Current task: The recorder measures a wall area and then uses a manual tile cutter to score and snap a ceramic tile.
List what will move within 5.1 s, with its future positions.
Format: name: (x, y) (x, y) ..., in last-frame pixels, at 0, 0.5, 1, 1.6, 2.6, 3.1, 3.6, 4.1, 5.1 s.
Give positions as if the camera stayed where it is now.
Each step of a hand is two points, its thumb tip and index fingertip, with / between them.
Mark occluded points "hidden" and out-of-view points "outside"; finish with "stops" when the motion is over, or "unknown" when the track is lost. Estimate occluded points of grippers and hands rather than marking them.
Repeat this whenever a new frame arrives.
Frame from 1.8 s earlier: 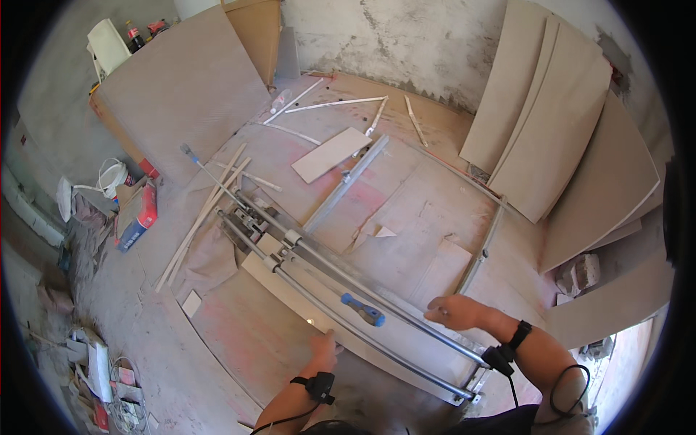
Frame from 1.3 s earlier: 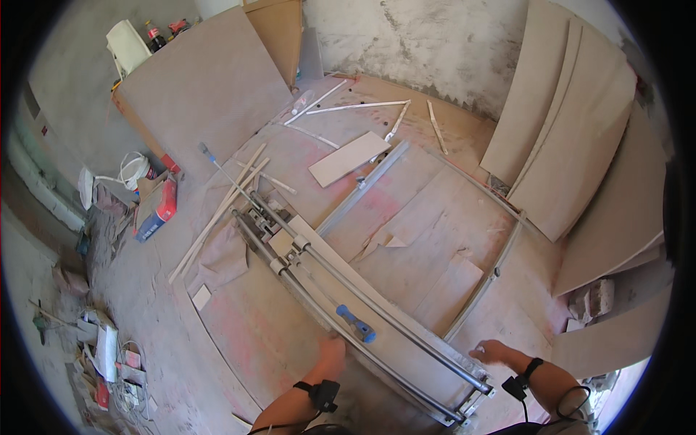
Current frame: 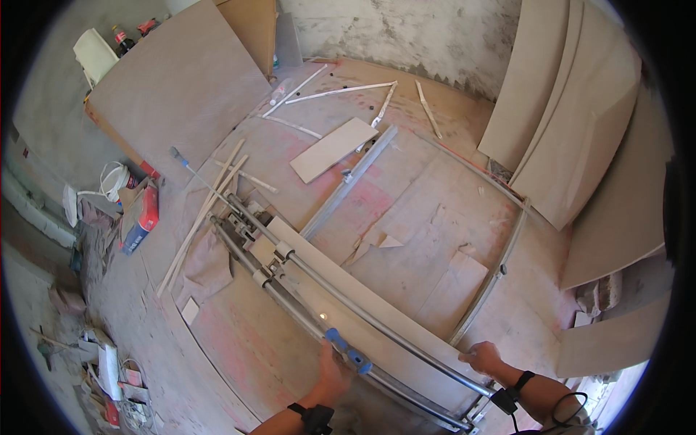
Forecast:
long beige ceramic tile: (353, 308) (356, 309) (358, 310) (366, 324) (373, 326) (353, 294) stops
tile cutter's blue-grip scoring handle: (348, 351) (348, 351) (348, 351) (348, 351) (348, 351) (348, 351) (354, 351) (444, 410) (538, 433)
left hand: (327, 339)/(346, 335) (336, 336)/(346, 339) (341, 339)/(346, 337) (331, 334)/(340, 333) (331, 335)/(337, 329) (345, 338)/(347, 334) (309, 339)/(319, 341) (290, 356)/(297, 358) outside
right hand: (459, 356)/(470, 355) (456, 354)/(465, 353) (457, 353)/(468, 354) (454, 354)/(459, 356) (459, 354)/(460, 354) (461, 350)/(469, 347) (351, 345)/(354, 323) (445, 409)/(453, 396) (525, 427)/(534, 423)

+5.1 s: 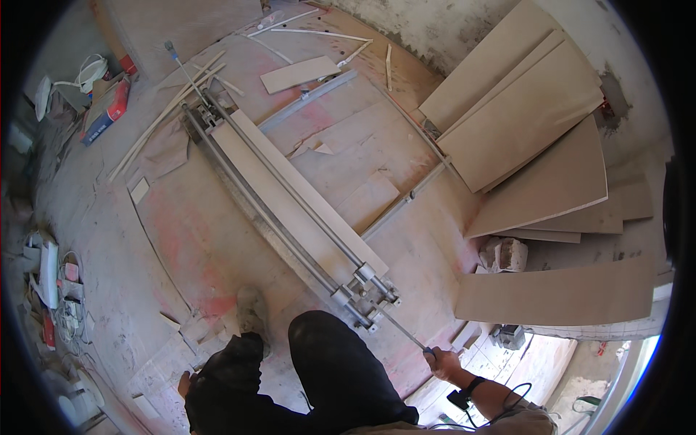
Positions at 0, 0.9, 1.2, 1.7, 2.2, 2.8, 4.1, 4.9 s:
long beige ceramic tile: (288, 196) (288, 196) (288, 196) (288, 196) (288, 196) (288, 196) (332, 181) (268, 61)
tile cutter's blue-grip scoring handle: (437, 359) (334, 241) (265, 153) (269, 151) (347, 257) (347, 257) (347, 257) hidden
tile cutter's grey-blue breaker lever: (172, 50) (172, 50) (172, 50) (172, 50) (172, 50) (188, 40) (178, 54) (178, 54)
left hand: (182, 370)/(186, 370) (212, 385)/(215, 384) (205, 371)/(210, 370) (189, 235)/(174, 224) (192, 212)/(171, 189) (194, 210)/(176, 191) (136, 339)/(133, 344) (125, 305)/(129, 307)
right hand: (424, 353)/(433, 353) (322, 236)/(327, 237) (262, 156)/(270, 161) (266, 159)/(273, 159) (267, 143)/(282, 141) (189, 67)/(195, 73) (381, 206)/(377, 200) (374, 85)/(387, 99)

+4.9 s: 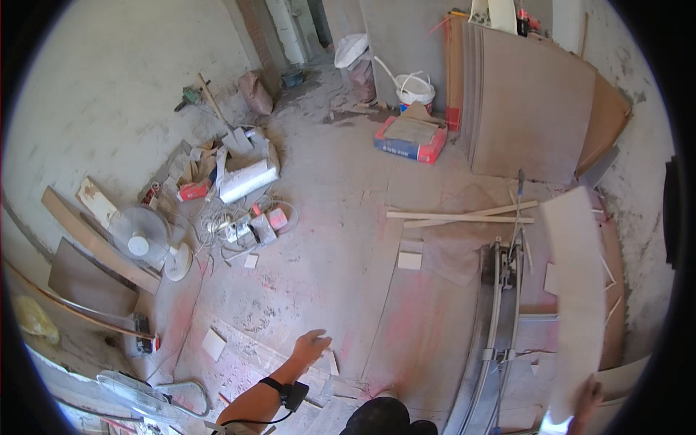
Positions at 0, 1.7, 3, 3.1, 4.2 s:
long beige ceramic tile: (579, 304) outside outside outside (257, 62)
left hand: (327, 335)/(322, 331) (200, 417)/outside outside outside (265, 59)/(271, 67)

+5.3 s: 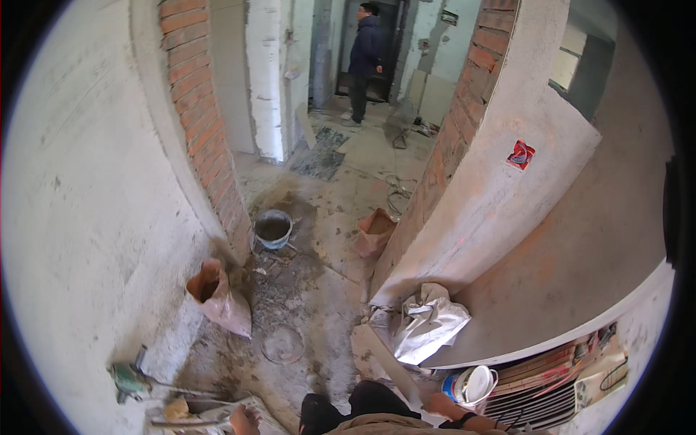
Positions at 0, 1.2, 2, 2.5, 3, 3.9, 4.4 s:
long beige ceramic tile: (394, 372) (370, 299) (362, 294) (362, 240) (357, 209) (350, 268) (318, 317)
left hand: (240, 406)/(244, 407) (274, 239)/(275, 244) (275, 230)/(276, 234) (230, 200)/(231, 204) (209, 195)/(207, 198) (219, 195)/(217, 194) (271, 194)/(270, 195)
right hand: (421, 405)/(428, 401) (382, 336)/(390, 344) (357, 323)/(360, 334) (369, 267)/(374, 273) (363, 218)/(368, 222) (340, 296)/(345, 305) (295, 349)/(296, 352)

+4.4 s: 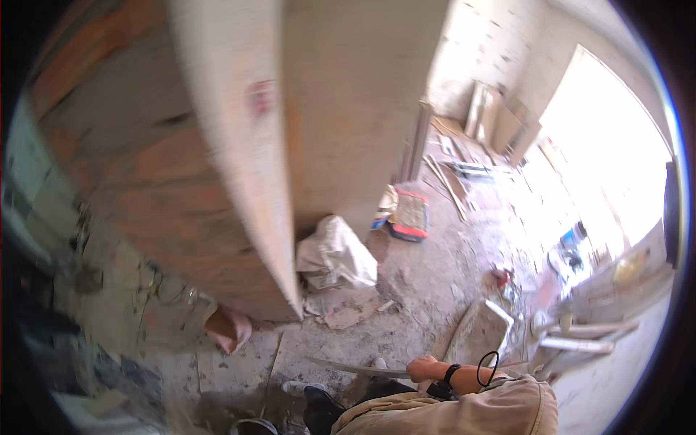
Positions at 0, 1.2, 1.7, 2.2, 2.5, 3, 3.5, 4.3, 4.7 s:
long beige ceramic tile: (370, 370) (459, 354) (487, 319) (510, 286) (513, 279) (511, 275) (520, 264) (532, 256) (575, 238)
left hand: outside (364, 273)/(363, 274) (412, 237)/(410, 238) (453, 200)/(453, 203) (468, 185)/(467, 187) (473, 189)/(472, 191) (501, 184)/(498, 188) (540, 220)/(537, 222) (555, 217)/(550, 224)
right hand: (416, 374)/(416, 372) (447, 390)/(448, 395) (478, 344)/(476, 350) (501, 308)/(499, 317) (505, 295)/(501, 301) (501, 287)/(499, 295) (512, 269)/(508, 274) (520, 242)/(515, 246) (558, 232)/(555, 236)

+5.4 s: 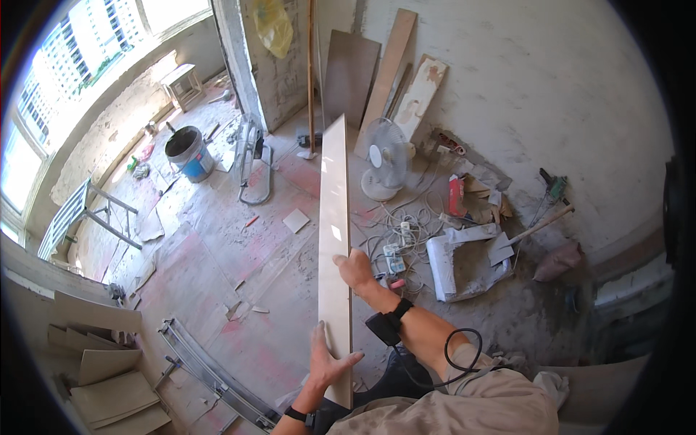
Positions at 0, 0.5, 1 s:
long beige ceramic tile: (335, 261) (332, 325) (327, 329)
left hand: (356, 352)/(318, 324) (348, 372)/(331, 366) (342, 365)/(330, 359)
right hand: (334, 257)/(337, 259) (332, 321)/(336, 324) (323, 330)/(326, 331)

